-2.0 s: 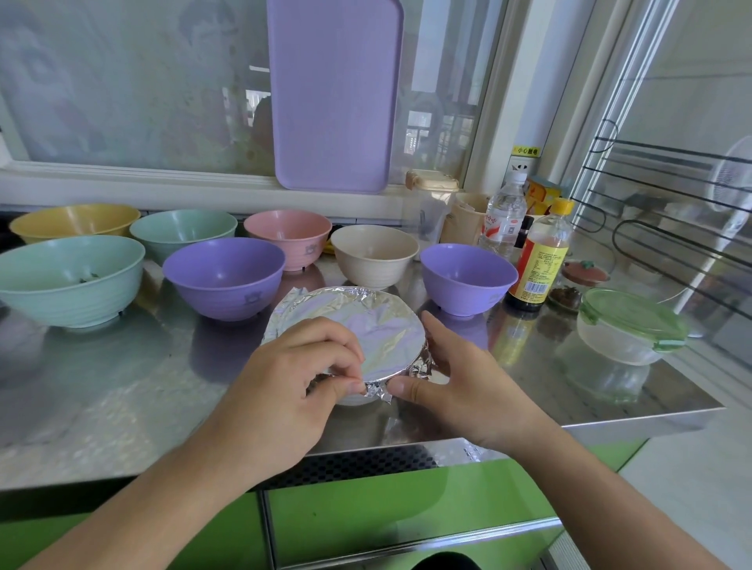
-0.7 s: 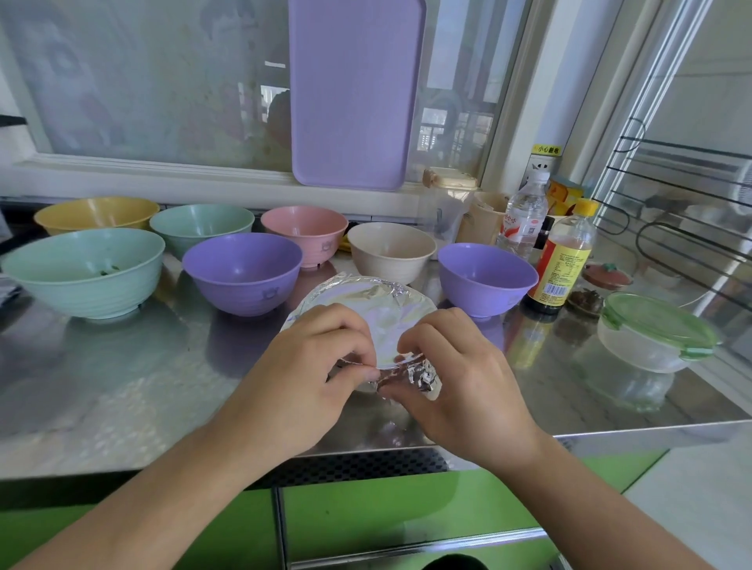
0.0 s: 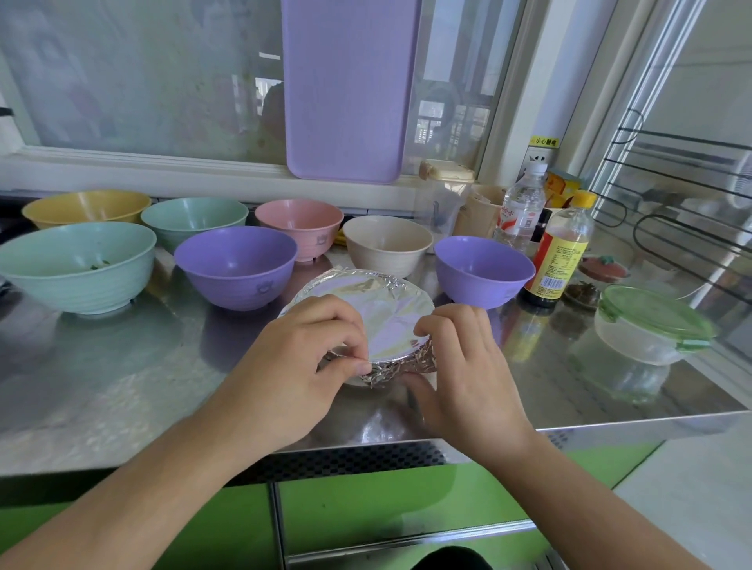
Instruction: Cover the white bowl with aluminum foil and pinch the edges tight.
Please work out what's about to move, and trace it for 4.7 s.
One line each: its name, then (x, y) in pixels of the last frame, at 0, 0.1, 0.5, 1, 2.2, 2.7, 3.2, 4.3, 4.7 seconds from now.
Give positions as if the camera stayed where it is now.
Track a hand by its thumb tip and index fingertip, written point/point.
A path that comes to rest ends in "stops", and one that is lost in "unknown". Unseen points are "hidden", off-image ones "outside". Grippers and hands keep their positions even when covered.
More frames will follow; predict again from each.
left hand: (362, 367)/(359, 369) (362, 366)/(359, 370) (355, 369)/(354, 371) (387, 402)/(369, 368) (368, 373)/(353, 355) (374, 369)/(360, 355) (370, 360)/(364, 359) (367, 360)/(364, 358) (363, 362)/(361, 357)
right hand: (411, 371)/(425, 332) (412, 378)/(419, 334) (404, 384)/(419, 349) (387, 375)/(423, 352) (424, 355)/(427, 329) (418, 352)/(420, 350) (428, 357)/(433, 343) (427, 370)/(453, 369) (443, 369)/(433, 378)

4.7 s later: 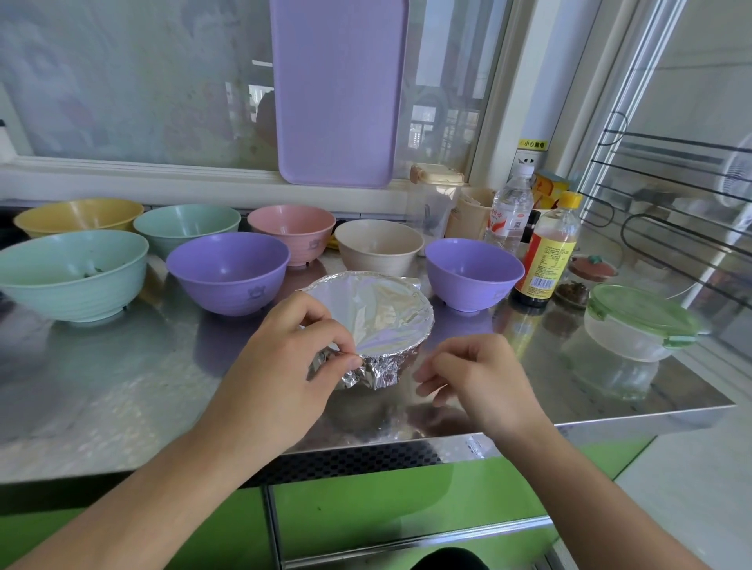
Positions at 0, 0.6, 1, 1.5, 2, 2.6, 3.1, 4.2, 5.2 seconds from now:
left hand: (353, 364)/(350, 358) (356, 376)/(342, 353) (370, 378)/(326, 304) (351, 372)/(320, 292) (358, 366)/(295, 298) (312, 422)/(313, 405) (330, 368)/(312, 375) (335, 352)/(323, 361) (355, 391)/(323, 295)
right hand: (433, 369)/(423, 378) (387, 375)/(429, 334) (382, 375)/(397, 306) (387, 378)/(411, 302) (381, 362)/(400, 300) (369, 368)/(408, 298) (375, 364)/(411, 296) (377, 356)/(401, 289) (366, 370)/(416, 299)

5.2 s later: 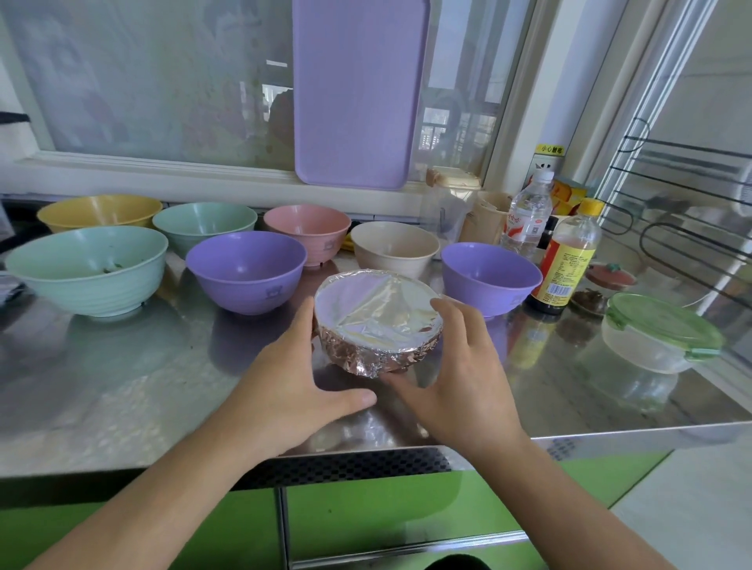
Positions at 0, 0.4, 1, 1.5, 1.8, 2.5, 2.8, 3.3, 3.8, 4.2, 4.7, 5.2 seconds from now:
white bowl: (376, 358) (358, 365) (378, 373) (376, 368) stops
aluminum foil sheet: (377, 313) (361, 315) (368, 317) (371, 315) (377, 311) (381, 313) (384, 314) (382, 313) (382, 312) (383, 312) (379, 310) (385, 313)
left hand: (374, 395)/(344, 298) (382, 391)/(287, 276) (375, 355)/(312, 278) (371, 345)/(320, 285) (343, 323)/(342, 313) (354, 325)/(349, 304) (351, 322)/(348, 304) (351, 322)/(348, 308) (351, 322)/(348, 309) (349, 321)/(345, 319) (341, 324)/(338, 322) (346, 322)/(339, 319)
right hand: (384, 374)/(435, 304) (435, 360)/(430, 283) (458, 331)/(438, 313) (449, 326)/(439, 312) (444, 341)/(427, 344) (442, 372)/(424, 359) (436, 377)/(430, 362) (445, 375)/(445, 367) (398, 362)/(433, 371) (404, 361)/(427, 381) (410, 359)/(432, 366) (409, 376)/(445, 288)

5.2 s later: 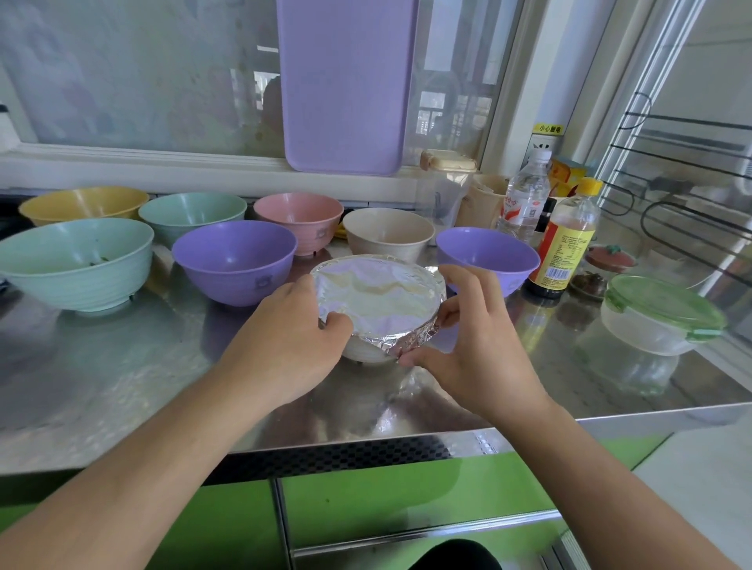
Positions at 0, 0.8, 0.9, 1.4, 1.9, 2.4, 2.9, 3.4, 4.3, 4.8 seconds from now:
white bowl: (368, 353) (378, 351) (376, 352) (373, 352) (367, 348) (376, 340) (359, 345) (371, 345) stops
left hand: (335, 310)/(329, 307) (377, 342)/(343, 274) (367, 337)/(354, 291) (358, 338)/(354, 341) (396, 358)/(372, 333) (372, 347)/(355, 333) (350, 347)/(329, 285) (383, 344)/(304, 261) (382, 347)/(322, 273) (375, 351)/(337, 268)
right hand: (402, 364)/(437, 273) (404, 359)/(434, 283) (407, 349)/(426, 302) (402, 343)/(419, 329) (406, 357)/(417, 328) (392, 358)/(420, 300) (435, 305)/(424, 291) (419, 347)/(420, 286) (430, 355)/(427, 328) (440, 336)/(437, 342)

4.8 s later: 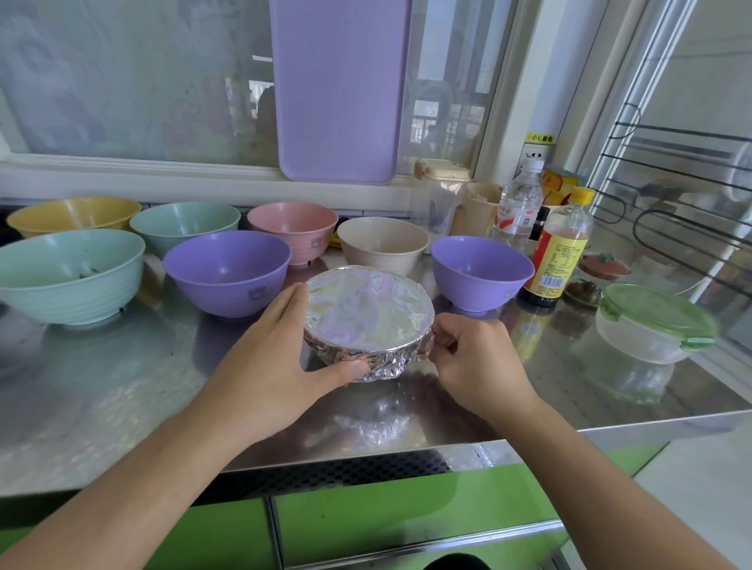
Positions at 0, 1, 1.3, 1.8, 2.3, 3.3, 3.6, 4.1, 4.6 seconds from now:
white bowl: (367, 358) (371, 363) (371, 362) (369, 357) (371, 360) (383, 364) (378, 363) stops
left hand: (370, 365)/(331, 279) (352, 377)/(341, 302) (350, 379)/(337, 292) (338, 368)/(306, 286) (358, 365)/(315, 283) (384, 362)/(346, 300) (357, 357)/(320, 285) (368, 352)/(342, 304) (367, 356)/(342, 305)
right hand: (436, 347)/(433, 354) (412, 376)/(442, 288) (398, 385)/(423, 291) (417, 378)/(429, 313) (405, 375)/(437, 301) (436, 316)/(419, 288) (429, 334)/(426, 287) (416, 355)/(420, 293) (426, 314)/(434, 312)

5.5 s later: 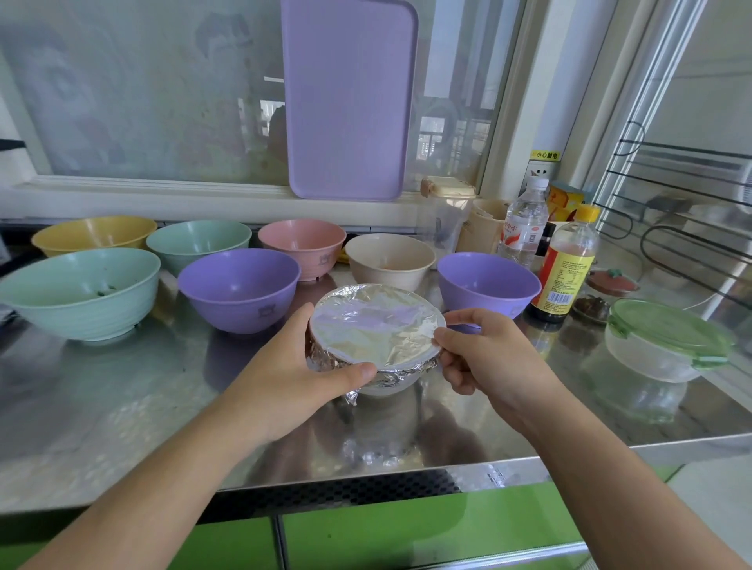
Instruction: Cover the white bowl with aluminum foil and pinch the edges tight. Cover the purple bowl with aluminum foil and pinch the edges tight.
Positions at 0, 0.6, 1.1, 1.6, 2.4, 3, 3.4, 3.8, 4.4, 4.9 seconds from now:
white bowl: (383, 383) (365, 388) (79, 480) outside (12, 450) (12, 450) (12, 450) (12, 450) hidden hidden
aluminum foil sheet: (377, 328) (360, 329) (68, 396) outside outside stops
purple bowl: (239, 289) (239, 289) (239, 289) (239, 289) (245, 288) (365, 307) (417, 335) (414, 333) (414, 333) hidden
left hand: (374, 372)/(350, 315) (358, 391)/(334, 313) (3, 528)/(13, 337) outside (181, 268)/(162, 280) (297, 290)/(303, 306) (361, 330)/(360, 347) (324, 329)/(339, 323) outside outside
right hand: (438, 333)/(439, 325) (403, 381)/(397, 320) (142, 452)/(170, 364) (22, 444)/(74, 352) (275, 280)/(284, 281) (398, 308)/(392, 307) (466, 343)/(455, 339) (469, 309)/(469, 272) outside outside

